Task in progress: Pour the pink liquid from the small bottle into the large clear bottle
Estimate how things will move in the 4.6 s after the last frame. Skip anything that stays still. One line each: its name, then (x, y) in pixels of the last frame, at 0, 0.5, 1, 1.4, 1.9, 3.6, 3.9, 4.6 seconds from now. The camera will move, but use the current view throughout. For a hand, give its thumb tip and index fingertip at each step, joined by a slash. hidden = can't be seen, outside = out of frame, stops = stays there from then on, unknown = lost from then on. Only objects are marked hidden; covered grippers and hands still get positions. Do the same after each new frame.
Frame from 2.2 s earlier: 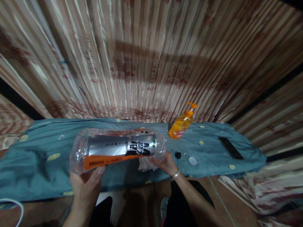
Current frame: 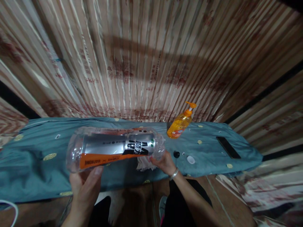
left hand: (103, 162)/(92, 148) (108, 162)/(94, 150) (109, 160)/(92, 148) (109, 160)/(88, 144) (110, 161)/(89, 144) (110, 162)/(95, 154) (109, 162)/(94, 154) (110, 160)/(96, 153)

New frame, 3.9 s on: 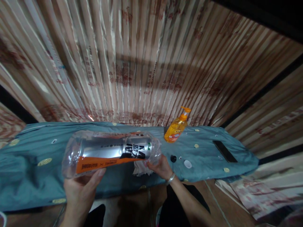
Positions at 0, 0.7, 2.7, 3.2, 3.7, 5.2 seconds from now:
left hand: (105, 166)/(90, 159) (106, 165)/(92, 158) (108, 163)/(92, 158) (108, 163)/(91, 157) (109, 161)/(93, 156) (104, 158)/(91, 151)

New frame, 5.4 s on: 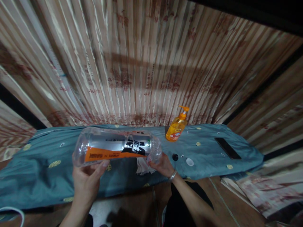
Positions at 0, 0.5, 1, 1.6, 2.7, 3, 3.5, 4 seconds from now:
left hand: (108, 158)/(94, 152) (108, 157)/(95, 151) (110, 158)/(100, 152) (109, 159)/(97, 151) (112, 156)/(95, 150) stops

